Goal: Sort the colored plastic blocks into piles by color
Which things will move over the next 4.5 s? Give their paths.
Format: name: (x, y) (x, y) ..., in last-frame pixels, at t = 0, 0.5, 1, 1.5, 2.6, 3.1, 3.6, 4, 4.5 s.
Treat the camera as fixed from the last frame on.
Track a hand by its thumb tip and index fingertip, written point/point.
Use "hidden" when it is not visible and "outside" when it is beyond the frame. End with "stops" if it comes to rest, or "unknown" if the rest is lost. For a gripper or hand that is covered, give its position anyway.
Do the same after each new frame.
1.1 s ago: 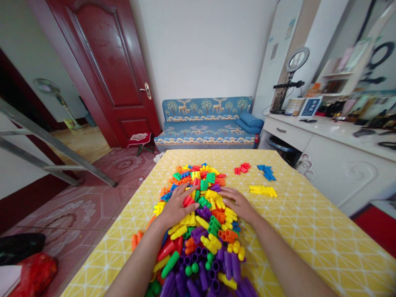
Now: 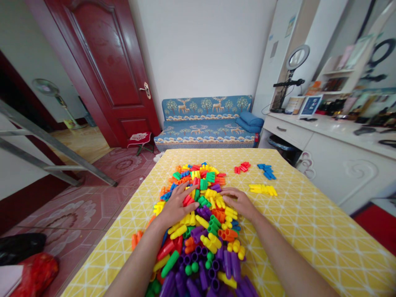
yellow plastic block: (219, 201) (219, 201) (219, 201) (220, 198) (267, 190) (268, 190) (272, 195) stops
yellow plastic block: (231, 214) (231, 214) (231, 214) (231, 214) (231, 214) (231, 214) (231, 214) (232, 210) (241, 187)
right hand: (223, 197)/(220, 195) (223, 198)/(221, 195) (224, 202)/(218, 196) (223, 197)/(220, 195) (271, 186)/(268, 184) (272, 185)/(267, 183) (239, 194)/(240, 200) (235, 216)/(227, 203) (239, 190)/(239, 182)

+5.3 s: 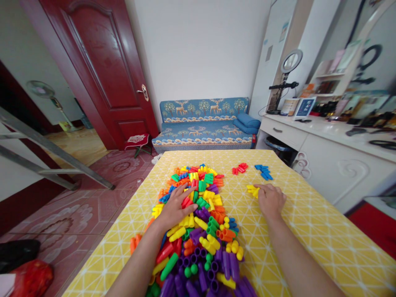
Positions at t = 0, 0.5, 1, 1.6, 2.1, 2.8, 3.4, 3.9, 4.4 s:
right hand: (263, 189)/(255, 186) (258, 187)/(255, 184) (257, 187)/(254, 185) (256, 188)/(252, 186) (256, 188)/(252, 186) (255, 188)/(251, 186) (230, 191)/(226, 188) (212, 202)/(209, 195) (215, 205)/(213, 202)

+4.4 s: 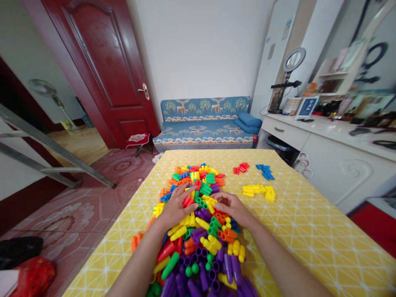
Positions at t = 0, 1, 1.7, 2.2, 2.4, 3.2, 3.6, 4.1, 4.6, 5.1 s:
yellow plastic block: (210, 202) (261, 186) (260, 192) (261, 196) stops
red plastic block: hidden hidden hidden hidden hidden (218, 208) (223, 200) (231, 196) (230, 195) (229, 192)
right hand: (216, 204)/(214, 202) (259, 188)/(258, 182) (257, 191)/(255, 186) (227, 199)/(225, 197) (220, 212)/(216, 204) (217, 206)/(214, 203) (225, 195)/(220, 193) (227, 197)/(226, 191) (229, 198)/(226, 190) (229, 194)/(225, 189)

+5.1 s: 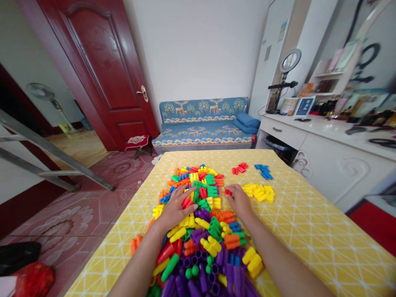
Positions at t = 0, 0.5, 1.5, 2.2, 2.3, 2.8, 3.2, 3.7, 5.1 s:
red plastic block: (228, 192) (233, 176) (235, 167) (235, 168) (235, 168) (235, 168) (235, 168) (235, 168) hidden
yellow plastic block: (252, 262) (252, 262) (252, 262) (250, 259) (252, 253) (260, 218) (254, 219) (255, 201) (258, 197)
right hand: (228, 194)/(224, 189) (233, 179)/(231, 174) (230, 167)/(231, 167) (255, 266)/(250, 251) (255, 251)/(253, 242) (264, 213)/(264, 207) (259, 223)/(255, 213) (255, 206)/(254, 197) (214, 222)/(213, 205)

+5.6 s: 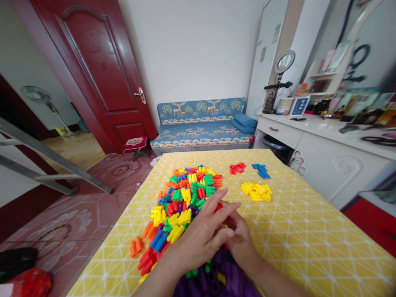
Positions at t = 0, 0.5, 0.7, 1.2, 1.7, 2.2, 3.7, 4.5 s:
red plastic block: (218, 207) (248, 168) (251, 170) (247, 171) stops
yellow plastic block: hidden hidden hidden hidden hidden hidden (214, 197) (277, 199)
left hand: (234, 233)/(237, 201) (206, 211)/(207, 196) (206, 212)/(207, 197) (206, 212)/(207, 197) (205, 213)/(206, 197) (207, 207)/(208, 195) (211, 197)/(212, 195) (210, 198)/(214, 197)
right hand: (220, 226)/(214, 207) (242, 169)/(246, 166) (246, 170)/(251, 170) (244, 181)/(243, 177) (232, 209)/(231, 207) (232, 210)/(231, 208) (217, 201)/(216, 195) (281, 195)/(282, 193)

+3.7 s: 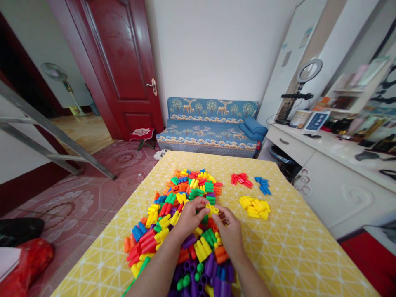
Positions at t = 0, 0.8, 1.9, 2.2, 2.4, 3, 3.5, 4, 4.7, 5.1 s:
yellow plastic block: (212, 210) (275, 221) stops
yellow plastic block: hidden hidden (213, 207) (216, 217) (217, 217) (262, 217) (263, 219) stops
yellow plastic block: hidden hidden hidden hidden hidden (180, 198) (184, 199) (188, 200) (207, 212) (212, 218)
single yellow peg block: hidden hidden hidden hidden hidden hidden hidden hidden (201, 203) (208, 210)
left hand: (209, 209)/(210, 207) (208, 209)/(212, 208) (213, 211)/(214, 202) (215, 215)/(215, 208) (216, 217)/(216, 210) (213, 214)/(215, 211) (192, 202)/(193, 192) (189, 203)/(189, 195) (207, 207)/(205, 202) (212, 215)/(211, 211)
right hand: (215, 214)/(214, 207) (280, 217)/(281, 215) (226, 219)/(224, 210) (219, 222)/(218, 211) (217, 224)/(216, 214) (263, 216)/(264, 212) (246, 213)/(245, 214) (240, 214)/(238, 215) (229, 218)/(225, 218) (216, 221)/(214, 211)

